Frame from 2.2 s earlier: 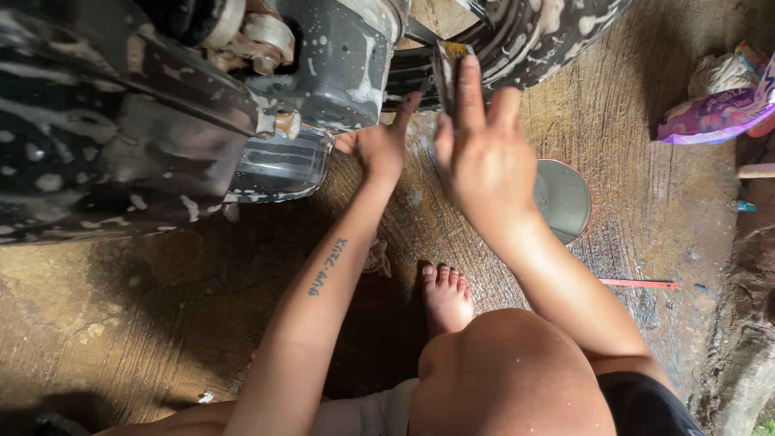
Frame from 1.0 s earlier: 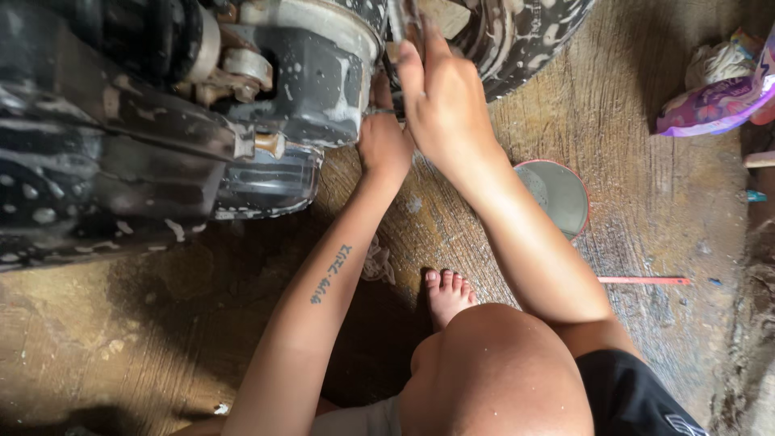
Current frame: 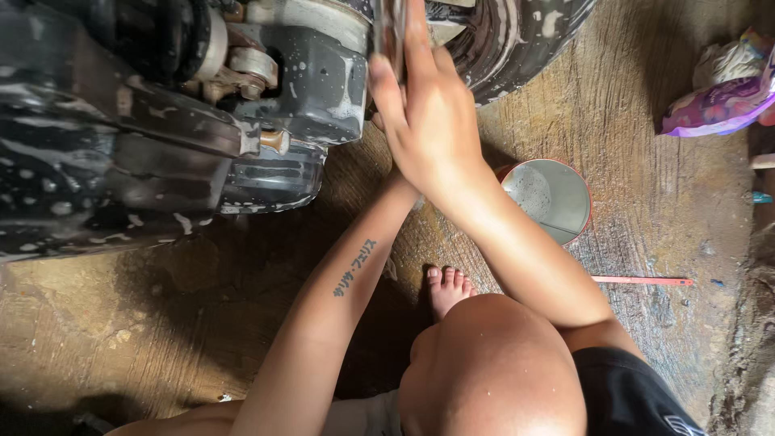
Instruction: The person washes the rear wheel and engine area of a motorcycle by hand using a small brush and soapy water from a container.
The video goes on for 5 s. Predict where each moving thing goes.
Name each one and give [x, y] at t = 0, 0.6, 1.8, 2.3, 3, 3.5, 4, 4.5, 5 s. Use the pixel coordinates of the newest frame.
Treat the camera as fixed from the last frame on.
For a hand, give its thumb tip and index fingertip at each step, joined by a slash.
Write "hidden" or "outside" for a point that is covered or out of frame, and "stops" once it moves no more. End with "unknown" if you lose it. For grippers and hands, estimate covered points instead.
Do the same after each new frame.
small scrub brush with yellow and white bristles: [391, 30] [404, 36] [438, 47] [409, 50] [413, 44] [412, 25] [437, 51] [441, 42] [442, 39]
soapy motorcycle rear wheel: [484, 30] [489, 26] [501, 21] [501, 28] [493, 26] [499, 11] [511, 12] stops
left hand: [416, 98]/[435, 80] [445, 112]/[405, 77] [411, 117]/[379, 102] [397, 117]/[376, 105] [405, 120]/[376, 105] [411, 112]/[366, 96] [380, 116]/[366, 100] [370, 114]/[354, 99] [374, 108]/[357, 91]
right hand: [385, 78]/[424, 7] [393, 67]/outside [458, 101]/[451, 45] [392, 80]/[419, 14] [402, 91]/[433, 30] [409, 98]/[442, 31] [459, 100]/[437, 45] [455, 84]/[442, 27] [458, 86]/[448, 33]

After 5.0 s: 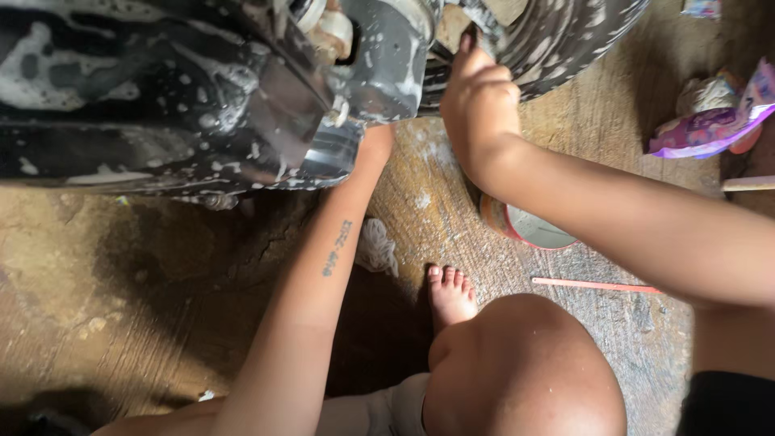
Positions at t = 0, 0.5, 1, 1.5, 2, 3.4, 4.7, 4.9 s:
small scrub brush with yellow and white bristles: [476, 42] [477, 52] [481, 43] [453, 91] [508, 48] [471, 9] [453, 43] [452, 27]
soapy motorcycle rear wheel: [523, 27] [528, 26] [531, 26] [526, 27] [528, 21] [541, 14] [525, 27] [522, 30]
left hand: [383, 106]/[368, 87] [380, 108]/[377, 87] [378, 108]/[369, 96] [410, 110]/[389, 98] [419, 93]/[403, 70] [447, 107]/[430, 70] [439, 111]/[420, 73] [446, 114]/[420, 76]
right hand: [484, 89]/[483, 37] [495, 98]/[480, 52] [491, 89]/[482, 38] [481, 96]/[463, 87] [532, 76]/[495, 63] outside/[469, 19] [437, 85]/[481, 37] [438, 70]/[480, 17]

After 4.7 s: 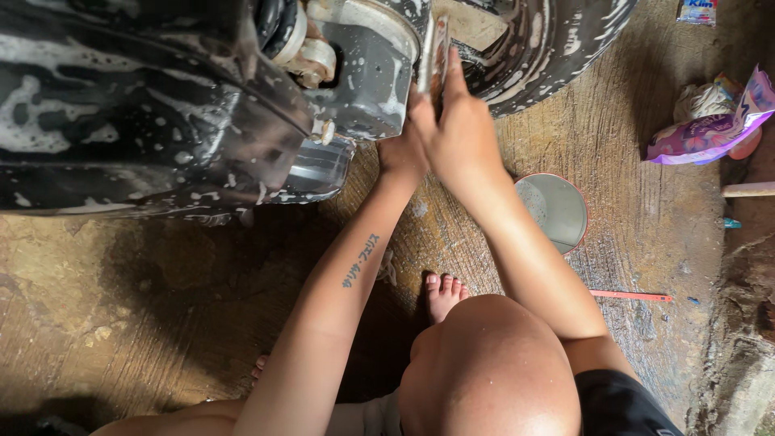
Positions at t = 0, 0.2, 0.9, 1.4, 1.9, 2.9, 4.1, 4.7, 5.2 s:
small scrub brush with yellow and white bristles: [435, 56] [433, 41] [427, 44] [423, 28] [437, 76] [449, 34] [450, 42] [464, 59] [492, 61]
soapy motorcycle rear wheel: [511, 34] [508, 38] [511, 21] [514, 30] [505, 32] [518, 25] [506, 40] [540, 23] [585, 16]
left hand: [430, 118]/[410, 83] [438, 121]/[410, 85] [460, 105]/[445, 83] [475, 122]/[438, 85] [501, 129]/[485, 98] [498, 121]/[458, 80] [488, 127]/[475, 102] [496, 139]/[469, 95] [477, 147]/[466, 109]
right hand: [420, 97]/[462, 49] [420, 82]/[460, 30] [420, 100]/[465, 26] [424, 68]/outside [431, 122]/[470, 54] [439, 68]/[480, 13] [436, 98]/[461, 70] [447, 81]/[476, 77] [471, 75]/[462, 71]

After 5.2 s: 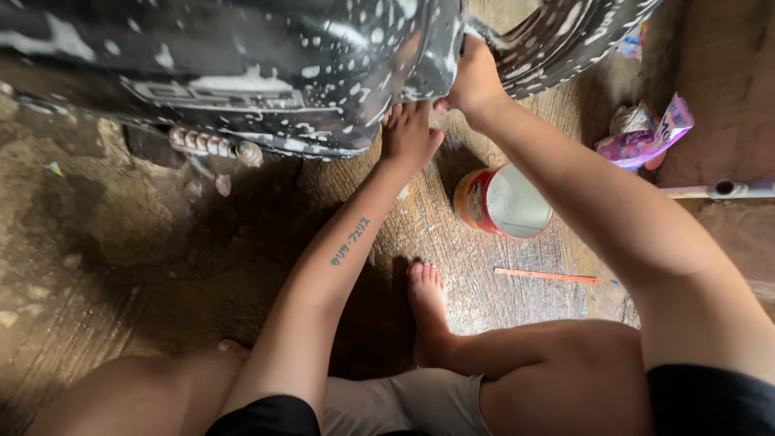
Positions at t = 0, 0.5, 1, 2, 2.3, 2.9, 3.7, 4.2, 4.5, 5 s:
small scrub brush with yellow and white bristles: [463, 46] [457, 61] [455, 56] [451, 47] [470, 33] [490, 63] [440, 9] [441, 5] [446, 2] [434, 10]
soapy motorcycle rear wheel: [533, 27] [525, 31] [532, 34] [517, 34] [518, 38] [530, 33] [509, 30] [498, 30] stops
left hand: [435, 135]/[426, 98] [426, 129]/[424, 91] [437, 136]/[432, 89] [435, 123]/[427, 84] [455, 118]/[436, 83] [459, 141]/[443, 76] [443, 141]/[424, 67] [437, 144]/[417, 63] [441, 143]/[429, 76] [475, 149]/[450, 79]
right hand: [443, 55]/[434, 53] [459, 124]/[466, 113] [471, 95]/[470, 43] [443, 60]/[440, 57] [476, 38]/[458, 46] [484, 111]/[520, 52] [447, 48]/outside [437, 20]/[448, 30] [430, 11]/[451, 1] [419, 49]/outside

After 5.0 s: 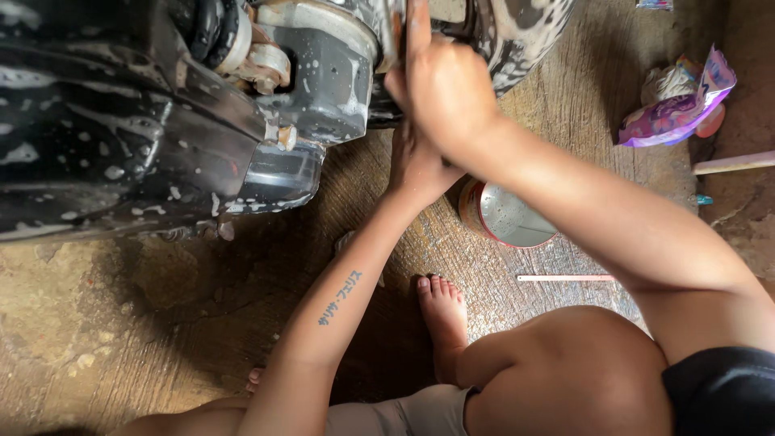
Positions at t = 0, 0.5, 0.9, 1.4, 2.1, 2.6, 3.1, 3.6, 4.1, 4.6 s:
small scrub brush with yellow and white bristles: [400, 30] [393, 11] outside [396, 14] [404, 8] [423, 9] [410, 19] [411, 46] [405, 24] [411, 27]
soapy motorcycle rear wheel: [478, 24] [477, 3] outside outside outside [498, 7] [495, 7] [489, 17] [501, 19] [491, 16]
left hand: [477, 157]/[437, 91] [488, 132]/[467, 84] [479, 149]/[452, 79] [488, 138]/[442, 80] [448, 154]/[427, 81] [444, 147]/[415, 95] [446, 152]/[418, 90] [454, 134]/[411, 87] [443, 158]/[418, 92] [445, 154]/[418, 92]
right hand: [393, 72]/outside [393, 72]/outside [388, 44]/[420, 34] [402, 73]/outside [401, 38]/[402, 48] [421, 22]/[407, 49] [400, 53]/[405, 39] [411, 104]/[444, 24] [396, 48]/[423, 34] [408, 76]/[437, 67]

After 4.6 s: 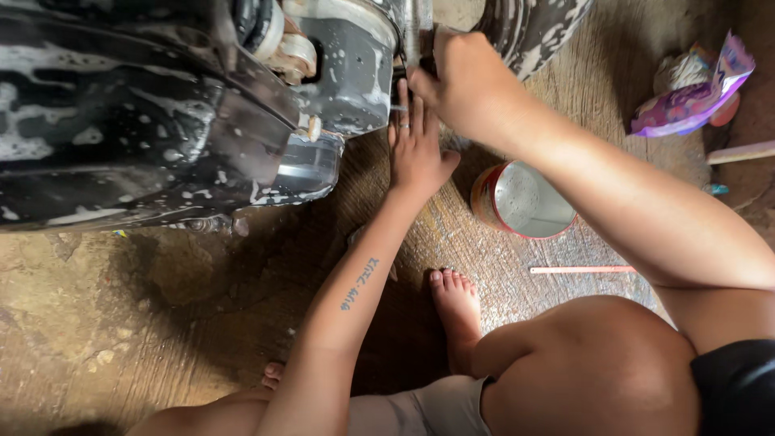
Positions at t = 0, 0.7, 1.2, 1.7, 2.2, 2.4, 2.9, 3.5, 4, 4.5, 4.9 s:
small scrub brush with yellow and white bristles: [418, 30] [410, 15] [385, 11] [423, 6] [439, 6] [454, 12] [457, 59] [425, 48] [444, 98] [456, 96] [447, 29]
soapy motorcycle rear wheel: [494, 19] [508, 19] [510, 12] [517, 3] [524, 2] [532, 3] [491, 20] [493, 39] [481, 50] [489, 44] [497, 27]
left hand: [451, 155]/[423, 95] [470, 149]/[437, 95] [491, 145]/[458, 85] [499, 134]/[455, 74] [496, 138]/[455, 76] [499, 134]/[459, 76] [466, 141]/[442, 75] [439, 153]/[414, 84] [435, 135]/[412, 85] [421, 148]/[372, 112] [446, 156]/[408, 93]
right hand: [415, 78]/[443, 69] outside/[404, 13] outside outside/[425, 0] outside/[430, 25] outside/[442, 25] [457, 112]/[482, 38] [407, 69]/[430, 22] [469, 147]/[463, 84] [474, 140]/[474, 87] [435, 66]/[465, 18]

